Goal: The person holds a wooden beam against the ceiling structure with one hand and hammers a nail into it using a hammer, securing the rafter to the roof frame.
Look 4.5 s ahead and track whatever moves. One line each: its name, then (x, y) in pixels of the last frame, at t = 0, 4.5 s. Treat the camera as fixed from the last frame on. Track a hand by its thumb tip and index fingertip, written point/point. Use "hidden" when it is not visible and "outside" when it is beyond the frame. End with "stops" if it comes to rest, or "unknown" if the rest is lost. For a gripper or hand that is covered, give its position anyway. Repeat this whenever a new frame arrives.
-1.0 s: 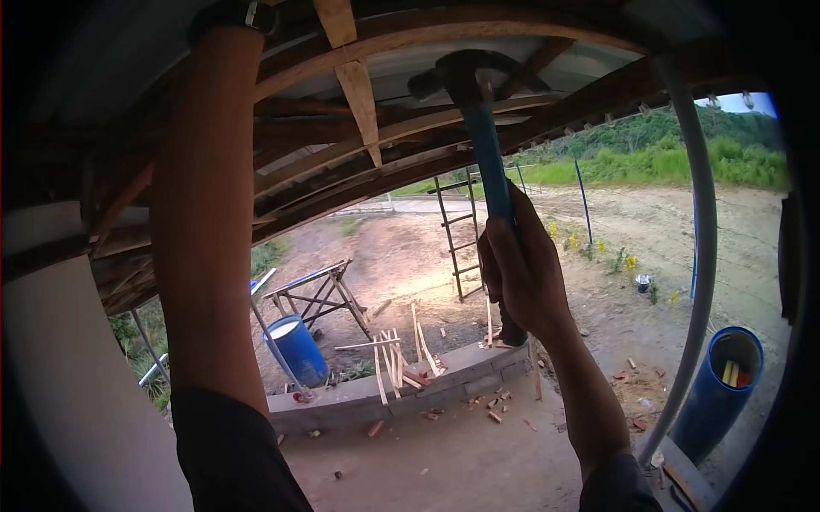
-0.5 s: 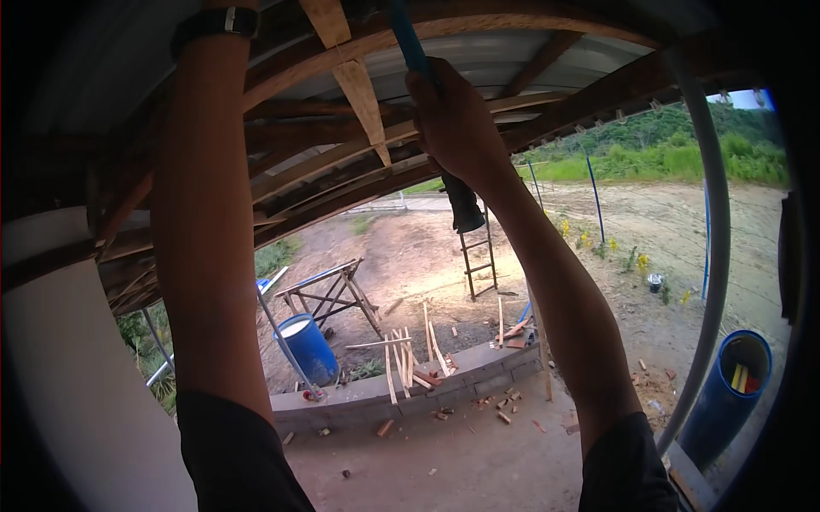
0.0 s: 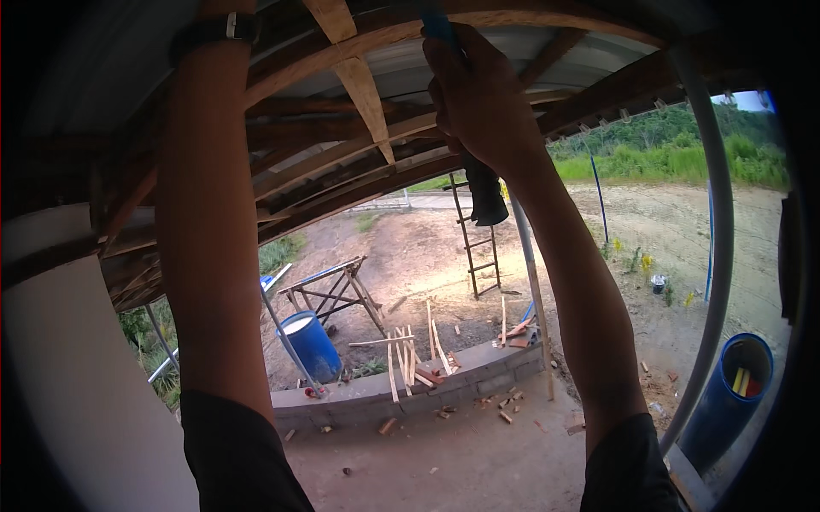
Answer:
claw hammer with blue and black handle: (443, 51) (488, 210)
right hand: (424, 57)/(427, 68) (475, 228)/(486, 251)

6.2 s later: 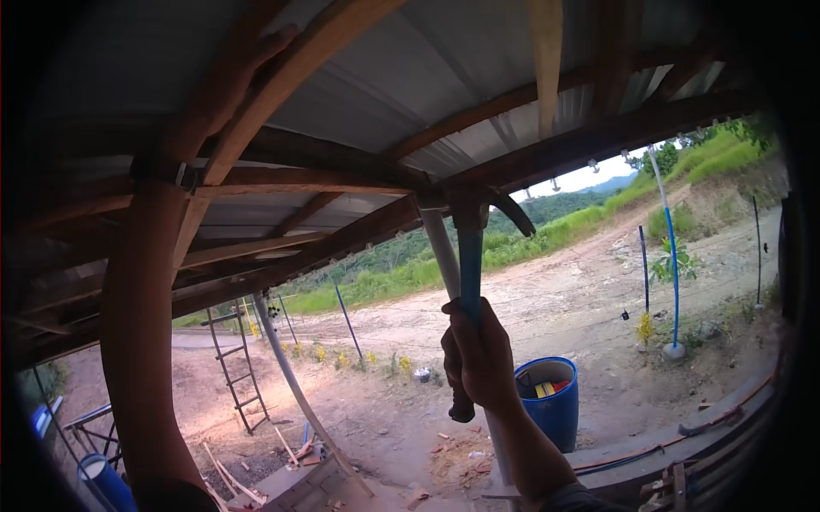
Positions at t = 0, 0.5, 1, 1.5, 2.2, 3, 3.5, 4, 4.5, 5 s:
claw hammer with blue and black handle: (470, 297) (478, 360) (473, 410) (435, 433) (385, 450) (343, 394) (400, 275) (440, 95) (453, 103) (447, 180)
left hand: (287, 40)/(282, 16) (195, 181)/(193, 131) (211, 437)/(208, 430) (228, 455)/(221, 446) (140, 194)/(139, 158) (304, 83)/(293, 72) (299, 83)/(285, 79) (302, 82)/(286, 78) (279, 76)/(272, 68) (255, 55)/(276, 54)
right hand: (458, 313)/(449, 318) (456, 387)/(450, 382) (458, 434)/(456, 428) (425, 464)/(427, 453) (396, 477)/(391, 467) (346, 417)/(336, 410) (395, 285)/(374, 287) (465, 68)/(418, 67) (473, 70)/(427, 67) (479, 69)/(448, 66)

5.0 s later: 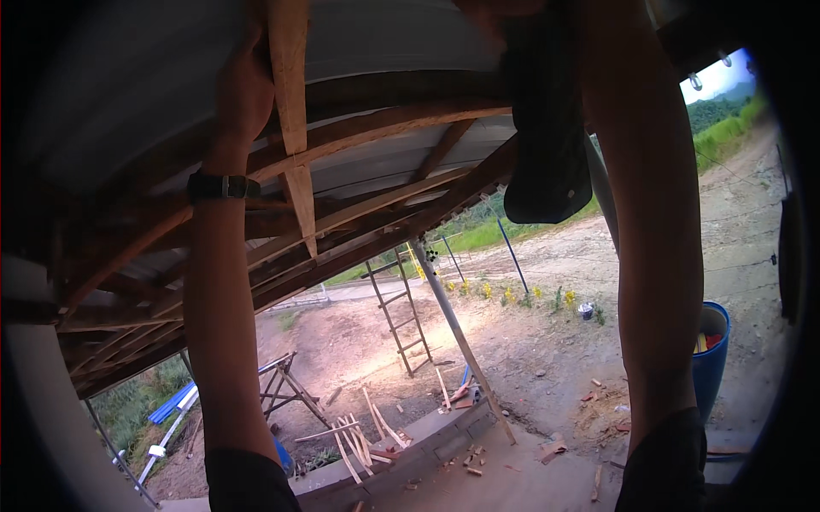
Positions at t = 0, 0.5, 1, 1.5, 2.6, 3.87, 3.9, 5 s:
claw hammer with blue and black handle: (541, 64) (490, 114) (381, 164) (359, 169) (367, 177) (414, 245) (412, 247) (513, 84)
left hand: (250, 28)/(285, 14) (296, 5)/(313, 11) (332, 9)/(319, 17) (327, 12)/(311, 23) (338, 22)/(319, 26) (247, 33)/(270, 27) (244, 34)/(268, 29) unknown
right hand: outside outside (363, 159)/(360, 163) (356, 150)/(340, 162) (363, 160)/(355, 178) (404, 249)/(401, 269) (404, 255)/(402, 274) (510, 124)/(500, 130)

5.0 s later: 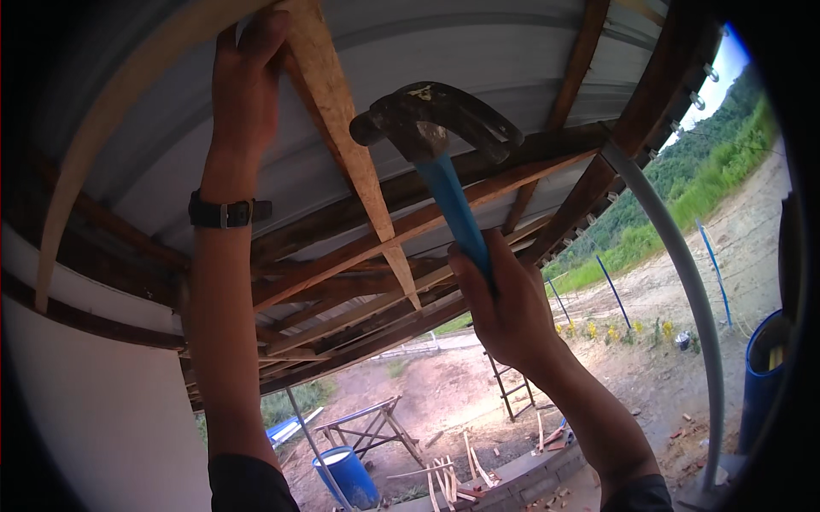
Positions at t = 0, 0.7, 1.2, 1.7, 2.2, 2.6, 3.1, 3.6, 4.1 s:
claw hammer with blue and black handle: (466, 233) (602, 266) (569, 293) (524, 319) (426, 282) (416, 258) (415, 249) (409, 251) (403, 253)
left hand: (266, 11)/(268, 1) (275, 2)/outside outside (278, 87)/(275, 70) (346, 251)/(328, 227) (344, 260)/(329, 245) (342, 260)/(326, 249) stops
right hand: (458, 263)/(465, 257) (584, 281)/(576, 288) (552, 313)/(546, 320) (511, 337)/(514, 334) (425, 298)/(435, 293) (413, 267)/(424, 263) (416, 258)/(423, 252) (409, 265)/(414, 256) (400, 265)/(407, 256)

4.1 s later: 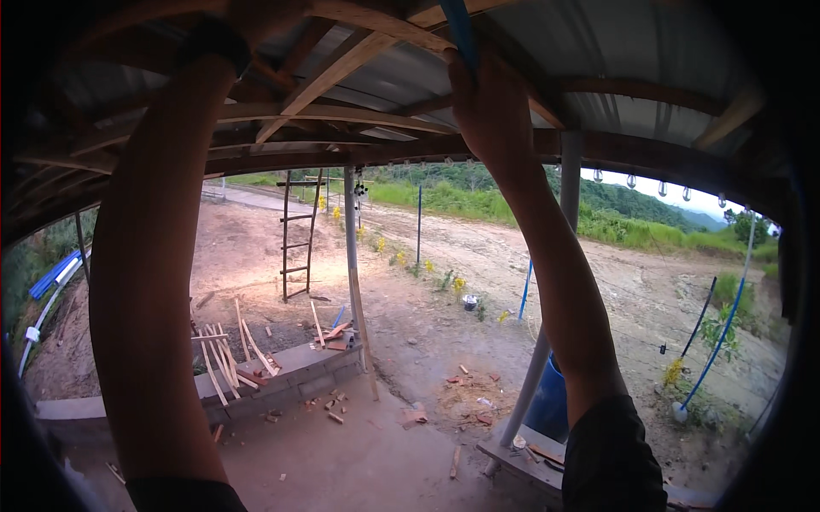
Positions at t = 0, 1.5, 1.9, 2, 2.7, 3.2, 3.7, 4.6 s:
claw hammer with blue and black handle: (468, 54) outside outside outside outside outside outside hidden
right hand: (448, 63)/(460, 61) outside outside outside outside outside outside outside

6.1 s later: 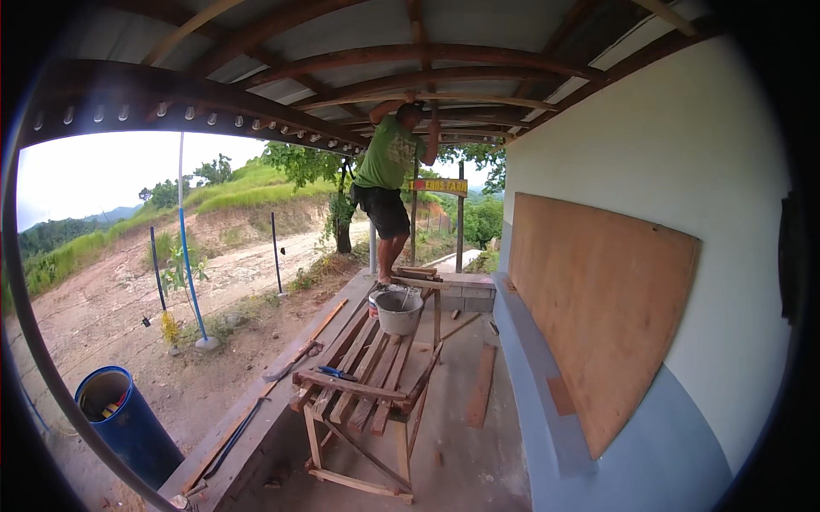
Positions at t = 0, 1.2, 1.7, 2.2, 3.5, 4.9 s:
right hand: outside (374, 432)/(376, 439) (380, 430)/(381, 436) (390, 434)/(391, 441) (407, 340)/(410, 342) outside

